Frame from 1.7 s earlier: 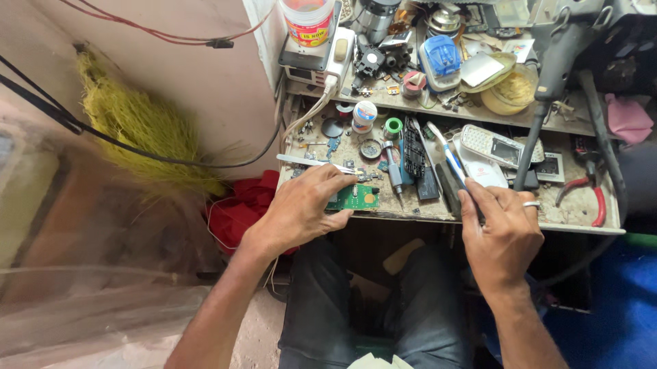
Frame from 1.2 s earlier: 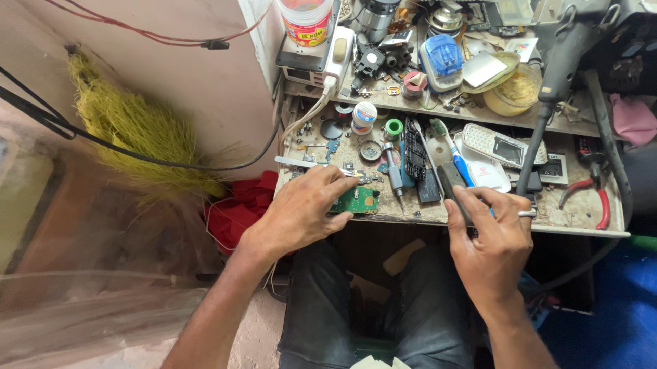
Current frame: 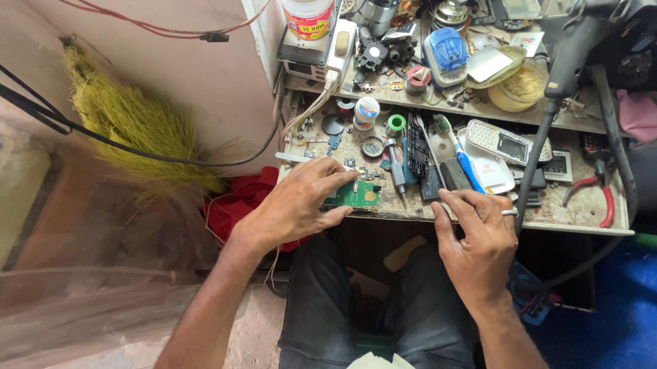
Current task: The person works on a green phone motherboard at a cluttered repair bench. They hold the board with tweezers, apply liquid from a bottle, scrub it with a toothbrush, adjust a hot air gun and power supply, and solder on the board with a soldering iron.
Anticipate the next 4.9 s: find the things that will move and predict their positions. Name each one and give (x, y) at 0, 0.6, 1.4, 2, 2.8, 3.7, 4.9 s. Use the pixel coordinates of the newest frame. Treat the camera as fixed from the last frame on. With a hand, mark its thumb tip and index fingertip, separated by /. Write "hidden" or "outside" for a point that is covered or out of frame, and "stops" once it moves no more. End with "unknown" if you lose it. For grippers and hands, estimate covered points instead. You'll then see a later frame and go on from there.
metal tweezers: (306, 160) (306, 160) (325, 161) (339, 150) (394, 153) (400, 153) (387, 151)
left hand: (347, 212)/(355, 172) (349, 209)/(355, 170) (292, 165)/(302, 154) (312, 166)/(307, 151) (381, 162)/(363, 135) (377, 161)/(362, 122) (376, 161)/(364, 121)
right hand: (435, 206)/(443, 191) (425, 211)/(431, 196) (421, 209)/(427, 198) (411, 214)/(416, 198) (406, 164)/(410, 157) (420, 164)/(421, 156) (401, 158)/(404, 152)

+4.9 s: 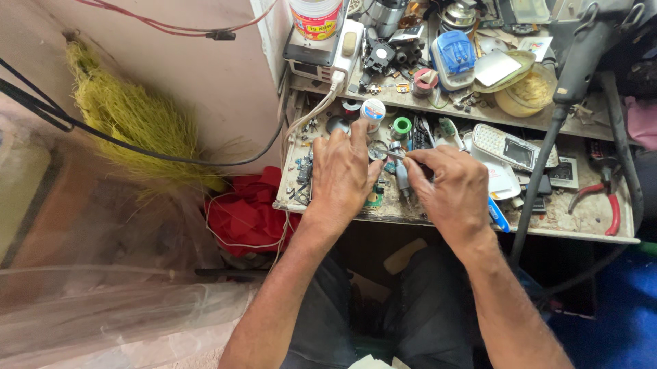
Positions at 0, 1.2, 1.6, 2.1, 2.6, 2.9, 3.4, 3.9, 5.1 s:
green phone motherboard: (373, 198) (373, 198) (373, 198) (368, 195) (368, 196) (369, 205) (369, 209) (368, 209) (352, 205)
metal tweezers: (400, 157) (401, 158) (422, 175) (418, 217) (419, 219) (415, 227) (413, 235) (409, 237) (427, 201)
left hand: (381, 164)/(370, 124) (380, 164)/(369, 125) (376, 174)/(369, 131) (360, 212)/(377, 175) (360, 210)/(385, 160) (360, 219)/(387, 171) (358, 222)/(387, 172) (357, 222)/(386, 172) (332, 232)/(341, 193)
right hand: (407, 162)/(410, 155) (409, 163)/(411, 157) (437, 188)/(439, 178) (431, 230)/(434, 219) (431, 232)/(435, 219) (429, 240)/(433, 227) (424, 251)/(428, 237) (426, 252)/(422, 243) (435, 216)/(441, 209)

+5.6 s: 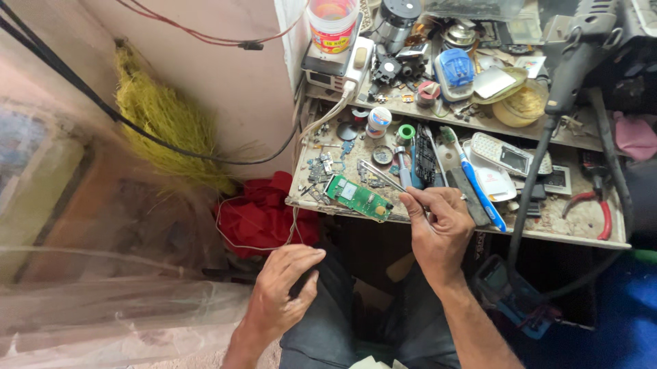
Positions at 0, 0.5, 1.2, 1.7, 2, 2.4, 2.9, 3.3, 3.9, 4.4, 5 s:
metal tweezers: (394, 184) (388, 177) (373, 168) (391, 182) stops
black phone housing: (425, 159) (425, 159) (425, 159) (425, 159) (430, 151) (439, 151) (463, 142) (526, 145) (501, 167) stops
green solder wire spool: (406, 133) (406, 133) (406, 133) (406, 133) (406, 133) (409, 132) (409, 132) (408, 132) (414, 124) (372, 122) (343, 132)
left hand: (316, 275)/(320, 252) (317, 278)/(321, 258) (314, 279)/(318, 258) (338, 240)/(346, 219) (384, 177)/(392, 157) (399, 144)/(396, 136) (413, 146)/(407, 142) (398, 143)/(391, 139) (422, 131)/(403, 121) (389, 132)/(360, 126) (358, 139)/(330, 134)
right hand: (402, 196)/(410, 189) (386, 182)/(393, 176) (386, 178)/(393, 170) (429, 188)/(443, 169) (420, 181)/(431, 168) (451, 176)/(460, 168) (504, 150)/(495, 154) (543, 183)/(552, 177) (514, 202)/(526, 190) (409, 182)/(416, 170) (384, 167)/(385, 134)

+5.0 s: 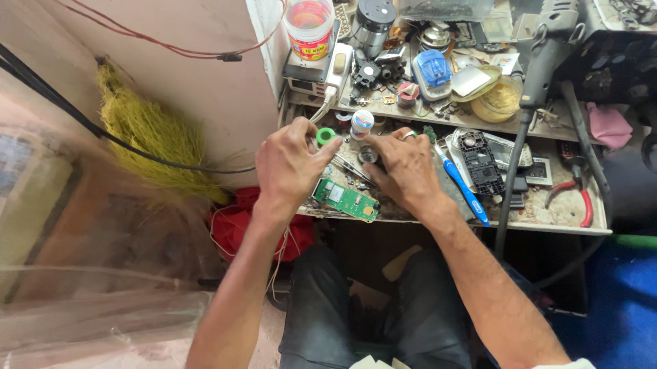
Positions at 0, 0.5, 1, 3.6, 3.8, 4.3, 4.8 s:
metal tweezers: (354, 172) (354, 172) (354, 172) (354, 172) (354, 172) (419, 145) (450, 264)
green solder wire spool: (325, 136) (351, 139) (347, 144) stops
small round metal tin: (368, 155) (392, 152) stops
blue-handled soldering iron: hidden hidden hidden hidden (22, 307) (253, 309) (377, 268)
left hand: (340, 142)/(313, 139) (363, 146)/(338, 139) (362, 149)/(332, 142) outside (23, 298)/(46, 285) (252, 332)/(240, 314) (377, 283)/(375, 280)
right hand: (369, 168)/(368, 136) (388, 165)/(398, 128) (387, 169)/(394, 131) (433, 212)/(432, 201) (389, 192)/(394, 183) (454, 152)/(461, 153) (451, 246)/(444, 233)

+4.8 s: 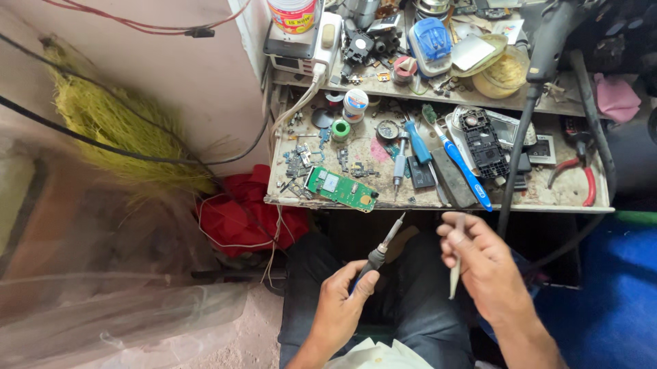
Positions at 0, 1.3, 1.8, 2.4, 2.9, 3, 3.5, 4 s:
metal tweezers: (456, 256) (435, 205) (424, 214) (434, 203) (580, 176) (571, 165) (536, 167) (536, 167)
blue-handled soldering iron: (376, 259) (380, 248) (382, 247) (381, 248) (382, 264) (384, 269) (382, 255) (435, 229)
left hand: (377, 275)/(374, 271) (369, 253)/(382, 264) (378, 258)/(382, 259) (386, 260)/(369, 254) (383, 281)/(376, 273) (383, 287)/(377, 276) (383, 287)/(363, 267) (354, 219)/(352, 193)
right hand: (453, 233)/(445, 219) (436, 217)/(442, 216) (435, 218)/(444, 217) (437, 215)/(446, 213) (579, 182)/(575, 185) (573, 170)/(576, 178) (502, 212)/(505, 214) (414, 221)/(423, 200)

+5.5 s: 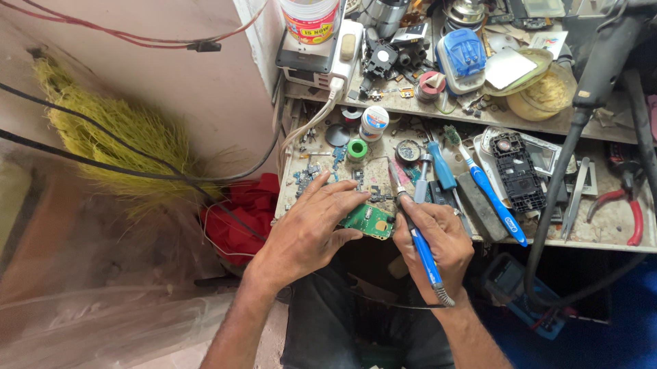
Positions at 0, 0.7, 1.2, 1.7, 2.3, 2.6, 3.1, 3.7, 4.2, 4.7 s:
blue-handled soldering iron: (413, 228) (470, 277) (464, 276) (462, 275) (462, 276) (461, 276) (461, 275) (462, 274) (463, 276) (463, 279)
right hand: (398, 216)/(406, 198) (468, 274)/(465, 262) (459, 271)/(456, 259) stops

